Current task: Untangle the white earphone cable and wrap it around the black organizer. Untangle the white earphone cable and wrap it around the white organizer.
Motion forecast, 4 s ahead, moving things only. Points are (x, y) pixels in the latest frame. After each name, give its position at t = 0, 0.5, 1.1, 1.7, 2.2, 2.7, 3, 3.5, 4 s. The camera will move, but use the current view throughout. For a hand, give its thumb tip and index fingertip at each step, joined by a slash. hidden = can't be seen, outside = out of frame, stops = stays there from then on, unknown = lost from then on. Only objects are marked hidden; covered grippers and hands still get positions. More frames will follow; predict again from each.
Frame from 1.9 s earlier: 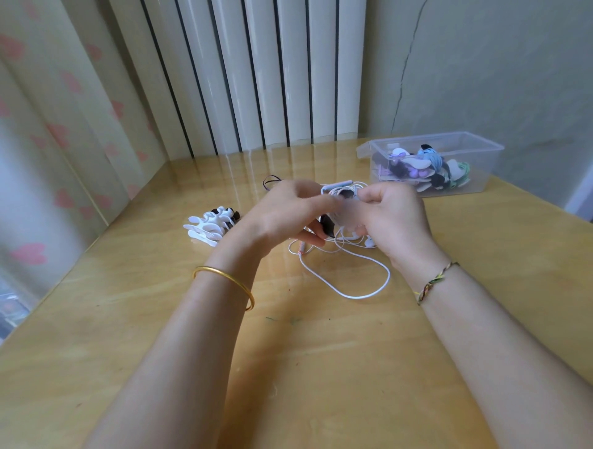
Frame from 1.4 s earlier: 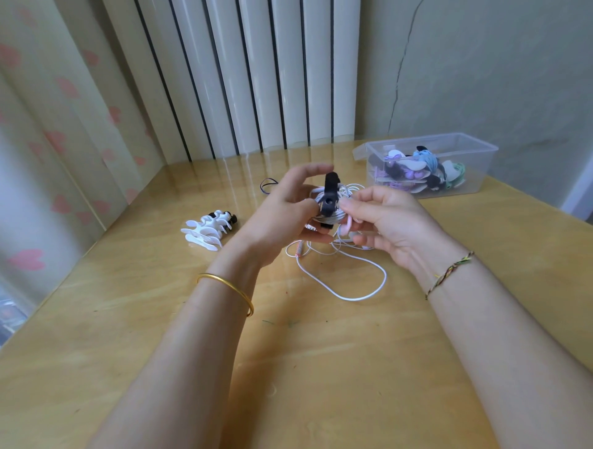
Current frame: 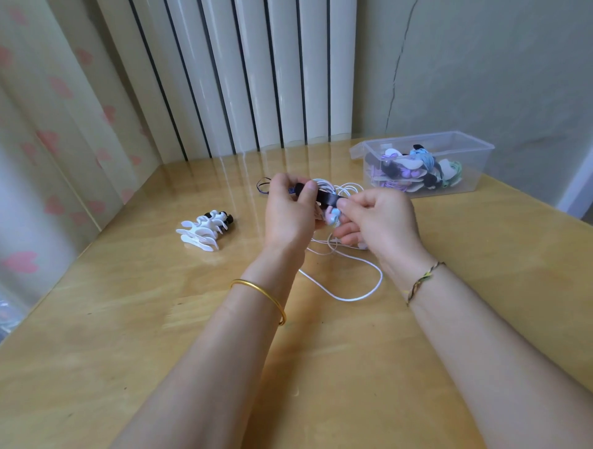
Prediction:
coiled white earphones with black organizer: (326, 201) (388, 173) (448, 136) (448, 154) (448, 154) hidden hidden hidden hidden
white earphone cable: (343, 271) (343, 271) (343, 271) (343, 271) (335, 249) (372, 201) (346, 219) (364, 219) (380, 205)
left hand: (309, 182)/(310, 182) (376, 152)/(377, 153) (390, 137)/(399, 133) (343, 170)/(358, 164) (320, 232)/(332, 222) (341, 196)/(341, 199) (314, 184)/(317, 190) (260, 176)/(262, 182) (326, 170)/(307, 125)
right hand: (341, 201)/(338, 213) (402, 176)/(408, 178) (468, 134)/(468, 134) (405, 170)/(402, 185) (361, 240)/(369, 244) (413, 160)/(415, 161) (387, 182)/(391, 186) (394, 184)/(394, 185) (394, 169)/(396, 168)

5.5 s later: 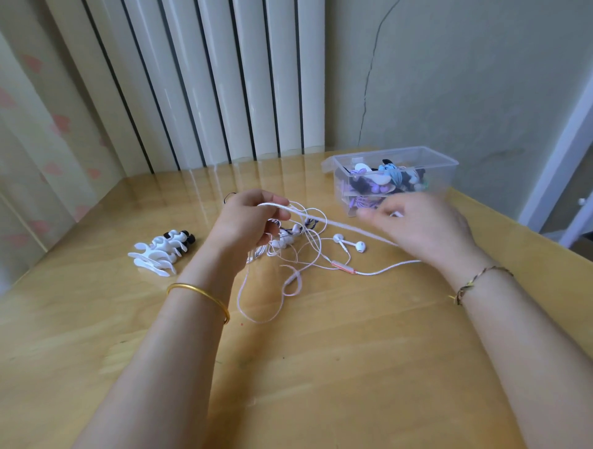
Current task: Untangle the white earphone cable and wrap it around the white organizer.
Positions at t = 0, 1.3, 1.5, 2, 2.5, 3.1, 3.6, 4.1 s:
white earphone cable: (329, 236) (367, 207) (367, 213) (360, 222) (359, 215) (361, 206) (367, 219) (341, 244)
left hand: (270, 214)/(287, 206) (303, 213)/(312, 214) (303, 214)/(311, 217) (293, 197)/(303, 205) (278, 197)/(290, 194) (294, 219)/(301, 223) (299, 233)/(304, 225) (314, 232)/(316, 229)
right hand: (360, 209)/(377, 227) (380, 179)/(389, 185) (373, 184)/(379, 189) (372, 199)/(368, 201) (338, 197)/(339, 209) (354, 174)/(357, 177) (361, 185)/(379, 186) (337, 241)/(344, 248)

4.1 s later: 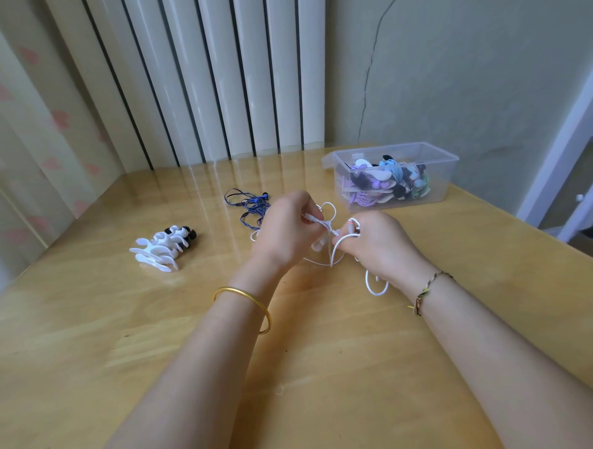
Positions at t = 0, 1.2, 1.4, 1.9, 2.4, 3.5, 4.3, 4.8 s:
white earphone cable: (343, 239) (404, 214) (409, 216) (424, 249) (463, 277) (385, 278) (385, 286) (396, 282)
left hand: (316, 227)/(318, 223) (369, 235)/(364, 214) (393, 214)/(395, 239) (284, 85)/(311, 104) (313, 93)/(346, 108) (307, 215)/(318, 224) (311, 172)/(312, 157) (340, 195)/(356, 195)
right hand: (339, 235)/(346, 243) (374, 197)/(380, 202) (388, 189)/(385, 192) (405, 234)/(405, 231) (444, 208)/(435, 196) (352, 204)/(331, 180) (318, 218)/(324, 245) (355, 178)/(346, 188)

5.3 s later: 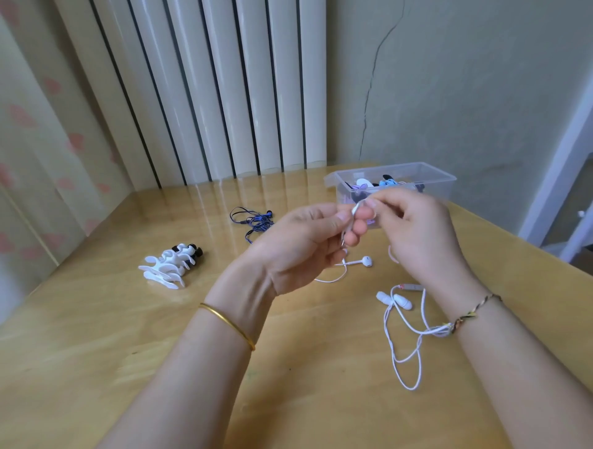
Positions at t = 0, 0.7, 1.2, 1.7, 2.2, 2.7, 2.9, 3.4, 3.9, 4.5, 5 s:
white earphone cable: (400, 301) (359, 219) (325, 231) (361, 213) (329, 227) (322, 214) (317, 225) (354, 228) (322, 217) (339, 237) (317, 199)
left hand: (351, 211)/(373, 216) (341, 218)/(354, 241) (320, 203)/(330, 196) (344, 216)/(357, 234) (323, 206)/(334, 209) (319, 196)/(334, 203) (311, 199)/(320, 198) (349, 217)/(366, 238) (316, 203)/(332, 202) (340, 221)/(354, 233) (314, 197)/(329, 184)
right hand: (367, 199)/(358, 214) (373, 202)/(366, 215) (326, 248)/(323, 269) (380, 199)/(374, 212) (334, 235)/(333, 256) (349, 231)/(344, 250) (327, 254)/(327, 273) (368, 201)/(364, 211) (334, 245)/(332, 267) (353, 212)/(355, 227) (341, 228)/(330, 247)

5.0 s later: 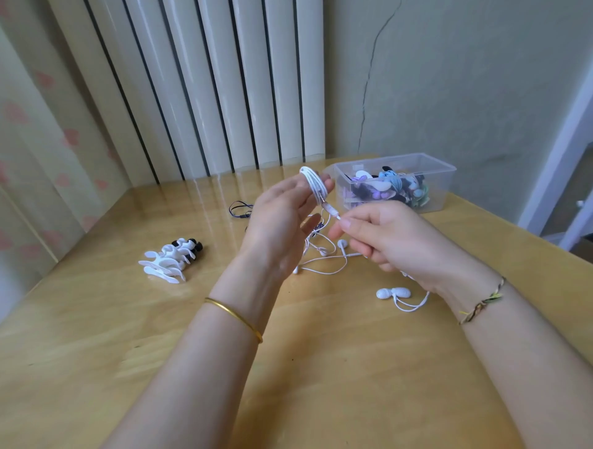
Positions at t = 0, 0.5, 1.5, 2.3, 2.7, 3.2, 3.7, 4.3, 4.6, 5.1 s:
white earphone cable: (317, 190) (345, 213) (301, 184) (336, 208) (324, 199) (339, 228) (332, 235) (315, 234) (286, 239) (237, 243)
left hand: (314, 189)/(328, 175) (355, 233)/(353, 220) (301, 178)/(311, 173) (337, 197)/(357, 202) (324, 207)/(331, 212) (333, 203)/(353, 229) (328, 214)/(340, 238) (307, 215)/(322, 232) (270, 203)/(285, 230) (221, 221)/(241, 235)
right hand: (341, 219)/(331, 239) (365, 196)/(361, 207) (342, 228)/(333, 243) (376, 202)/(371, 215) (335, 238)/(336, 254) (352, 207)/(354, 210) (339, 231)/(349, 227) (322, 224)/(328, 223) (291, 228)/(294, 224) (243, 234)/(244, 231)

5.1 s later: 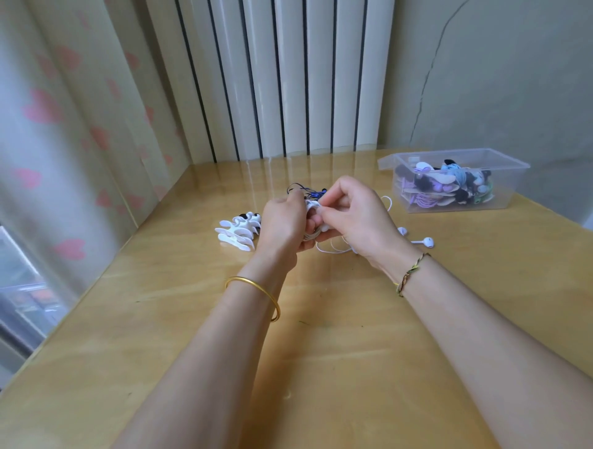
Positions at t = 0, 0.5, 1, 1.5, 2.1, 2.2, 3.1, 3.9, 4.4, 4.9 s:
white earphone cable: (314, 218) (291, 218) (294, 225) (291, 235) (340, 239) (351, 244) (375, 245) (386, 236) (381, 237) (377, 235)
white cable organizer: (234, 241) (234, 241) (234, 241) (244, 242) (313, 269) (324, 283) (344, 288) (363, 247) (363, 253) (362, 247)
left hand: (299, 197)/(318, 211) (264, 187)/(282, 204) (211, 219)/(235, 194) (235, 233)/(248, 225) (325, 242)/(313, 242) (341, 259)/(326, 268) (348, 294)/(348, 273) (376, 246)/(371, 241) (375, 250)/(380, 245) (377, 244)/(379, 228)
right hand: (320, 211)/(325, 207) (299, 212)/(304, 207) (307, 217)/(311, 215) (303, 228)/(308, 224) (349, 234)/(358, 228) (359, 239)/(369, 233) (376, 239)/(388, 234) (393, 226)/(405, 222) (383, 226)/(398, 226) (385, 229)/(392, 225)

